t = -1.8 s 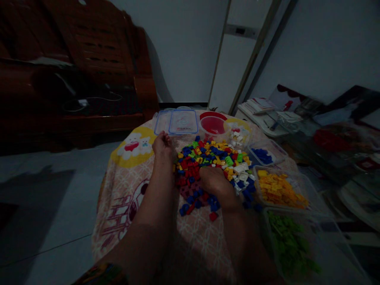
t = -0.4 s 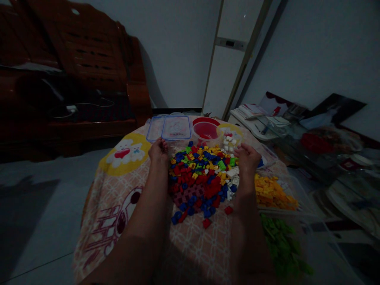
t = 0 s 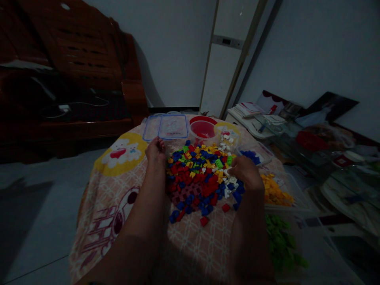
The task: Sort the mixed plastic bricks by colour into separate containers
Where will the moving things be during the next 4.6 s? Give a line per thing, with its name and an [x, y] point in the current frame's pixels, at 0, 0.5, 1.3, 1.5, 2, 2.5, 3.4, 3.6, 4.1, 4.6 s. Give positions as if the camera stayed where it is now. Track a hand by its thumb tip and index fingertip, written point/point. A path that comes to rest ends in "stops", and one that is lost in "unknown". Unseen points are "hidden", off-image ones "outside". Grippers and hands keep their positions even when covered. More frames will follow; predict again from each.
right hand: [230, 172]/[231, 170] [226, 170]/[225, 167] [238, 147]/[240, 141] [237, 149]/[236, 146] [236, 168]/[233, 166] [235, 169]/[234, 169] [233, 149]/[233, 145] [226, 159]/[224, 162] [214, 173]/[216, 172] [218, 162]/[217, 168]

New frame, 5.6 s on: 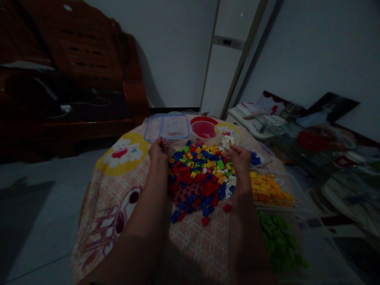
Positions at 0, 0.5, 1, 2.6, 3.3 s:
small white brick: [205, 170] [205, 169] [212, 161] hidden hidden
right hand: [228, 150]/[227, 147] [204, 173]/[206, 172] [215, 161]/[215, 163] unknown

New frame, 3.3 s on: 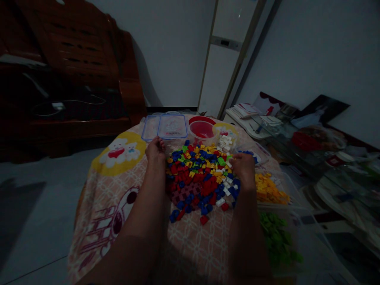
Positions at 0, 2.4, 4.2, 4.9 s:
right hand: [231, 158]/[231, 156] [240, 147]/[239, 145] unknown

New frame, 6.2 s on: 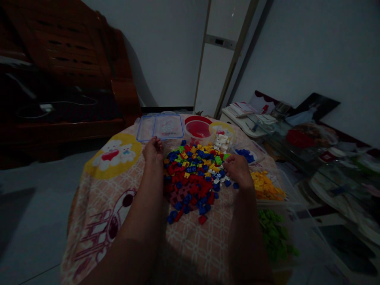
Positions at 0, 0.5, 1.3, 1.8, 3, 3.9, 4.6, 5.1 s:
left hand: [157, 139]/[155, 138] [158, 141]/[156, 138] [210, 161]/[211, 162] [210, 171]/[213, 171] [211, 159]/[213, 160] [210, 154]/[212, 156] [203, 149]/[203, 153] [204, 149]/[204, 152]
right hand: [225, 166]/[224, 166] [232, 150]/[233, 145] [231, 152]/[229, 153] [233, 152]/[229, 153] [231, 150]/[237, 142] [275, 140]/[283, 130] [246, 151]/[247, 148] [249, 148]/[249, 146]

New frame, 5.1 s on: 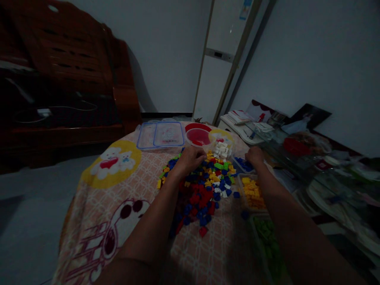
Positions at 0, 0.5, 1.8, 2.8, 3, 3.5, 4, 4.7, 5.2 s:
small white brick: hidden hidden hidden hidden hidden [217, 191] [218, 180] [218, 166] hidden
left hand: [204, 157]/[205, 161] [212, 166]/[215, 168] [219, 179]/[220, 180] [219, 165]/[217, 163] [214, 163]/[214, 161] [214, 168]/[216, 168] [218, 193]/[219, 191] [215, 167]/[216, 167] [211, 165]/[211, 166]
right hand: [248, 156]/[247, 154] [236, 140]/[234, 139] [234, 159]/[231, 161] [218, 162]/[218, 165] [219, 166]/[219, 168] [232, 156]/[233, 152] [237, 157]/[235, 155] [220, 161]/[219, 164] [222, 159]/[222, 158]

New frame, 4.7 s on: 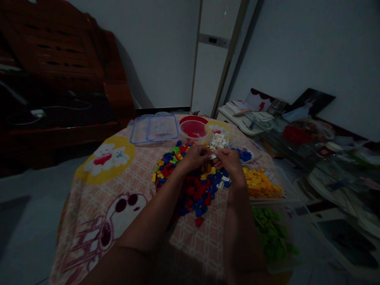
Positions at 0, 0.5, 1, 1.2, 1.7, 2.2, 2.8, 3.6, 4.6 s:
small white brick: [225, 179] [225, 179] [225, 179] [223, 175] [218, 166] [213, 157] [210, 154] hidden hidden
small white brick: [220, 184] [220, 184] [220, 184] [220, 184] [220, 184] [220, 184] [220, 184] [220, 184] [223, 172]
left hand: [210, 158]/[211, 158] [206, 157]/[206, 157] [218, 169]/[222, 170] [224, 183]/[231, 181] [219, 177]/[222, 176] [212, 153]/[213, 152] [208, 150]/[208, 149] [212, 156]/[215, 156] [219, 173]/[222, 172]
right hand: [214, 152]/[214, 155] [217, 150]/[218, 149] [239, 146]/[238, 141] [241, 146]/[239, 142] [238, 147]/[235, 144] [221, 149]/[219, 151] [212, 154]/[213, 155] [233, 149]/[233, 144] [232, 147]/[230, 146]

